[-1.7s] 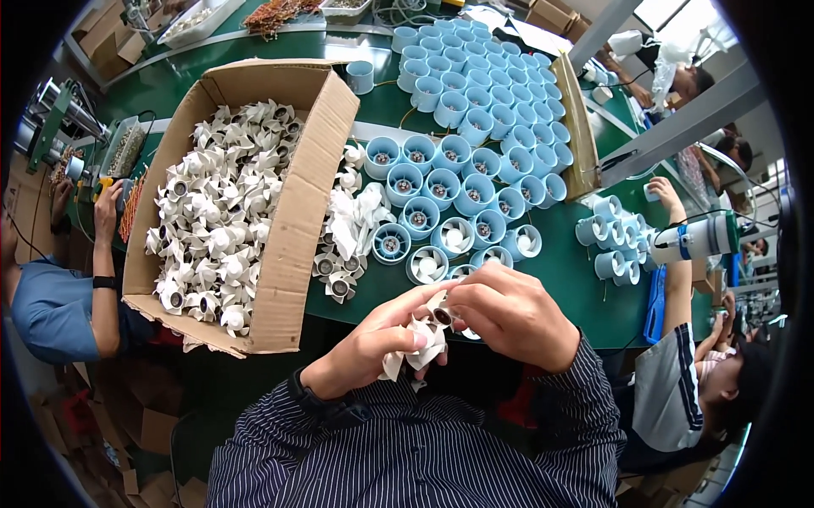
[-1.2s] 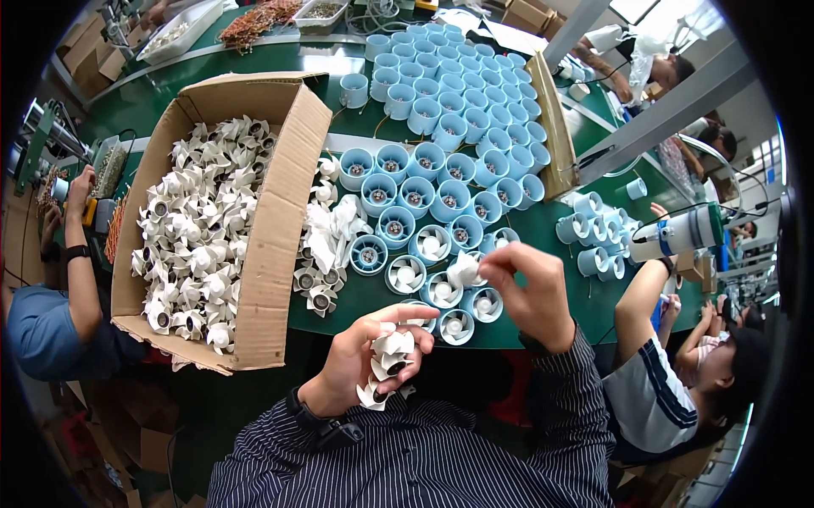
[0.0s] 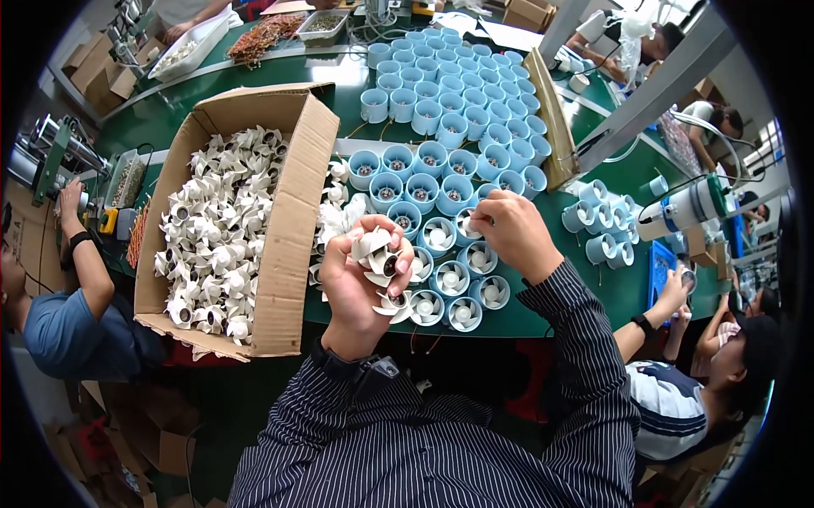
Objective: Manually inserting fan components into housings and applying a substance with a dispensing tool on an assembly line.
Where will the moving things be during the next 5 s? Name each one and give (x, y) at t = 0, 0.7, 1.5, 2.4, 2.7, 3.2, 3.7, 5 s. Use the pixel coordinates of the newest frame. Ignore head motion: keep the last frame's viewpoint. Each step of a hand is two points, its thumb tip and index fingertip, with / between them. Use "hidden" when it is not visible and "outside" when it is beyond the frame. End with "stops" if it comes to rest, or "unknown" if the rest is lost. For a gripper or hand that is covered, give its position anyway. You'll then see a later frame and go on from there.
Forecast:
bunch of white fan blades: (379, 263) (365, 240) (361, 234) (402, 259) (415, 262) (419, 270) (417, 264) hidden
white fan blade: hidden hidden (399, 264) (486, 200) stops
white fan blade: hidden hidden hidden hidden hidden (492, 218) (512, 190) hidden
left hand: (349, 230)/(386, 228) (337, 212)/(365, 209) (335, 224)/(360, 214) (380, 220)/(414, 228) (410, 227)/(432, 232) (445, 253)/(444, 238) (429, 256)/(437, 240) (416, 245)/(432, 244)
right hand: (476, 223)/(480, 221) (469, 226)/(476, 225) (429, 288)/(415, 273) (496, 195)/(497, 189) (485, 209)/(487, 199) (503, 225)/(505, 225) (520, 186)/(524, 186) (483, 203)/(486, 197)

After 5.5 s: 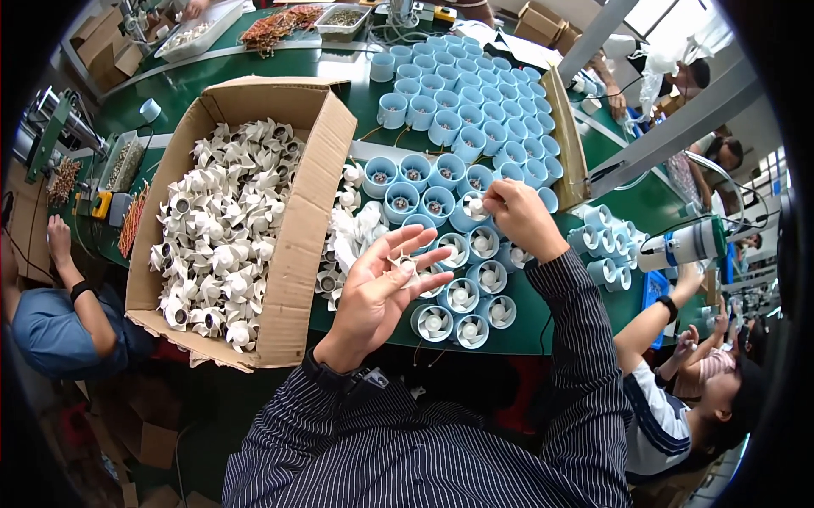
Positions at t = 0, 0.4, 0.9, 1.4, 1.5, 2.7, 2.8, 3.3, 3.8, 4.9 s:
white fan blade: (407, 269) (417, 264) (427, 272) (433, 265) (434, 268) (473, 179) (476, 177) stops
left hand: (412, 263)/(423, 229) (419, 258)/(429, 229) (421, 263)/(432, 247) (412, 254)/(439, 251) (415, 255)/(444, 254) (401, 296)/(399, 283) (402, 297)/(399, 283) (236, 232)/(227, 202) (230, 203)/(219, 171) (336, 225)/(331, 195)
right hand: (487, 203)/(490, 202) (478, 207)/(482, 204) (477, 209)/(481, 206) (458, 279)/(460, 265) (455, 284)/(456, 271) (480, 177)/(485, 174) (479, 180)/(485, 176) (542, 293)/(545, 277) (520, 343)/(521, 339) (454, 305)/(455, 278)

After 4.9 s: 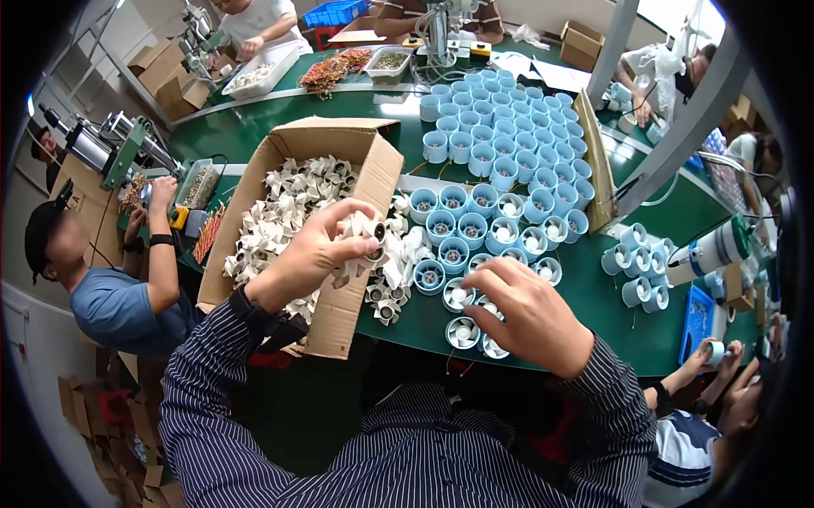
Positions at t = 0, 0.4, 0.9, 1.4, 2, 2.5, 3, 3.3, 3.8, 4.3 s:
bunch of white fan blades: (360, 241) (412, 292) (403, 320) (411, 323) (436, 303) (438, 314) (427, 319) (412, 317) (421, 292) (412, 258)
white fan blade: hidden hidden (453, 264) (428, 276) stops
white fan blade: hidden hidden hidden hidden hidden (444, 282) (457, 249) stops
left hand: (377, 240)/(376, 217) (416, 272)/(420, 266) (402, 291)/(414, 294) (428, 321)/(428, 303) (447, 293)/(451, 279) (438, 282)/(454, 285) (436, 298)/(445, 299) (422, 300)/(431, 300) (437, 280)/(441, 279) (430, 239)/(430, 236)
right hand: (473, 311)/(472, 286) (442, 306)/(443, 291) (469, 272)/(466, 264) (441, 269)/(443, 268) (462, 301)/(460, 287) (457, 300)/(457, 287) (476, 246)/(478, 241) (473, 247)/(475, 245) (464, 248)/(468, 246) (459, 363)/(461, 343)

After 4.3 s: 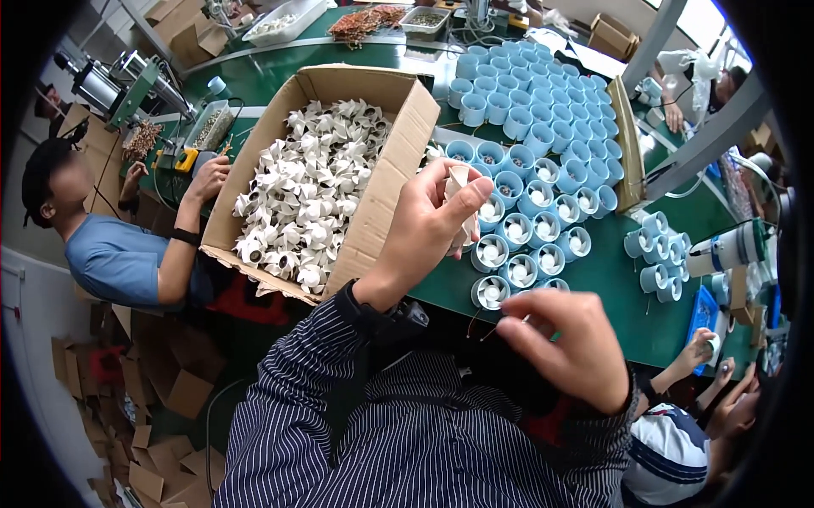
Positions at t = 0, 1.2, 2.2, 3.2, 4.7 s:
bunch of white fan blades: (460, 203) (519, 175) (511, 298) (472, 293) (462, 269)
white fan blade: hidden hidden (522, 294) (543, 229) (508, 187)
left hand: (487, 184)/(480, 183) (505, 106)/(549, 132) (534, 324)/(533, 278) (505, 300)/(500, 271) (459, 215)/(481, 253)
right hand: (500, 323)/(501, 301) (463, 299)/(428, 279) (530, 315)/(536, 295) (552, 233)/(558, 235) (486, 290)/(479, 269)

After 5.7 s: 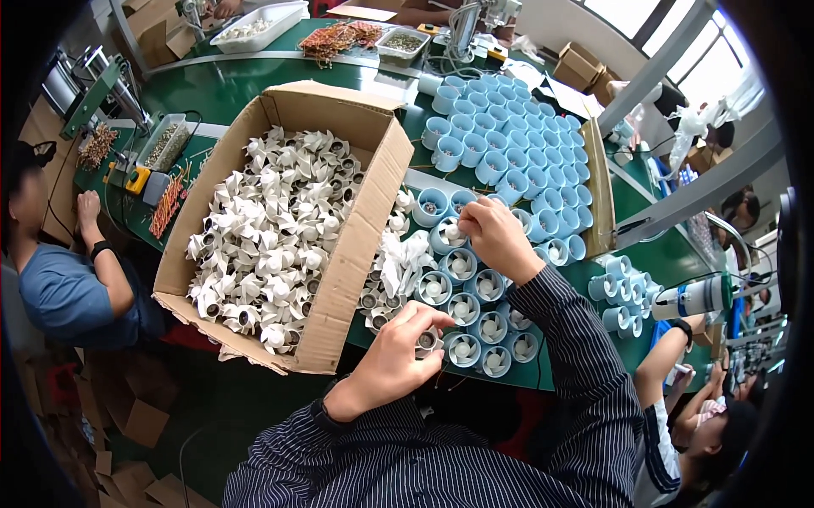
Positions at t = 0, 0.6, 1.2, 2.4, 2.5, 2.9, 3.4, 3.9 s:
white fan blade: (426, 340) (429, 324) (463, 298) (493, 209) stops
bunch of white fan blades: hidden hidden hidden hidden hidden hidden (240, 210) (413, 350)
left hand: (443, 350)/(448, 320) (442, 340)/(434, 295) (453, 343)/(437, 306) (286, 242)/(277, 204) (288, 240)/(278, 201) (284, 237)/(275, 204) (264, 217)/(260, 199) (423, 335)/(423, 312)
right hand: (462, 223)/(465, 222) (450, 235)/(453, 230) (482, 290)/(484, 284) (501, 213)/(505, 210) (502, 215)/(506, 212) (521, 241)/(525, 237) (509, 258)/(514, 255) (454, 343)/(459, 326)

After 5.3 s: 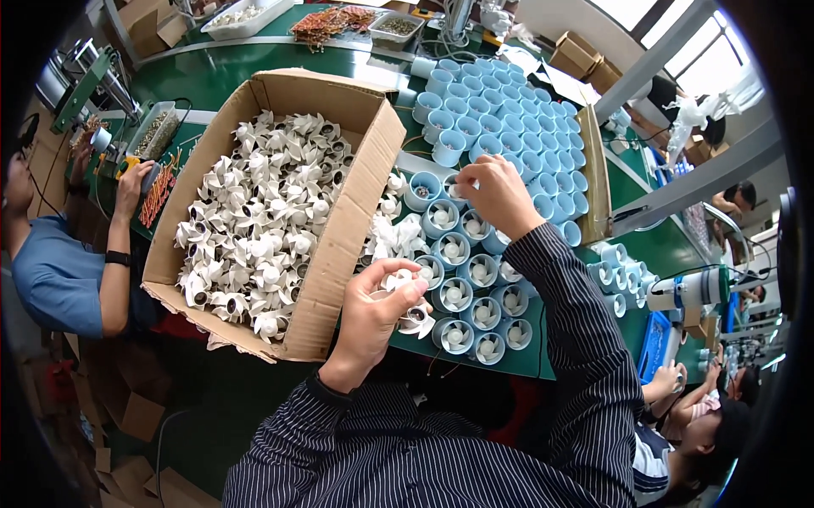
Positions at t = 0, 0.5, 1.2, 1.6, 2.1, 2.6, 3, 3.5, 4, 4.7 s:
bunch of white fan blades: (406, 300) (394, 285) (396, 340) (269, 301) hidden hidden hidden hidden hidden hidden
white fan blade: hidden (409, 301) (425, 183) (420, 188) (406, 185) stops
light blue fan housing: (455, 337) (455, 337) (455, 337) (455, 337) (455, 337) (455, 337) (455, 337) (477, 344) (538, 339) (546, 340)
light blue fan housing: (488, 348) (488, 348) (488, 348) (488, 348) (488, 348) (488, 348) (486, 350) (503, 348) (560, 349) hidden
light blue fan housing: (483, 314) (483, 314) (483, 314) (483, 314) (483, 314) (483, 314) (483, 314) (504, 318) (564, 321) (567, 323)
light blue fan housing: (515, 334) (515, 334) (515, 334) (515, 334) (515, 334) (515, 334) hidden hidden hidden (588, 342)
light blue fan housing: (511, 300) (511, 300) (511, 300) (511, 300) (511, 300) (511, 300) (511, 300) (530, 308) (586, 315) (591, 316)
left hand: (421, 287)/(419, 272) (405, 266)/(404, 258) (425, 345)/(422, 316) (296, 304)/(284, 273) (255, 297)/(253, 265) (363, 381)/(364, 340) (434, 358)/(439, 318) (445, 357)/(456, 321) (497, 359)/(511, 329) (447, 341)/(460, 314)
right hand: (462, 183)/(463, 176) (433, 326)/(432, 315) (442, 180)/(444, 177) (429, 184)/(432, 181) (421, 193)/(423, 188) (546, 314)/(548, 302) (492, 344)/(493, 317) (506, 339)/(503, 326) (563, 338)/(562, 328) (524, 340)/(550, 313)

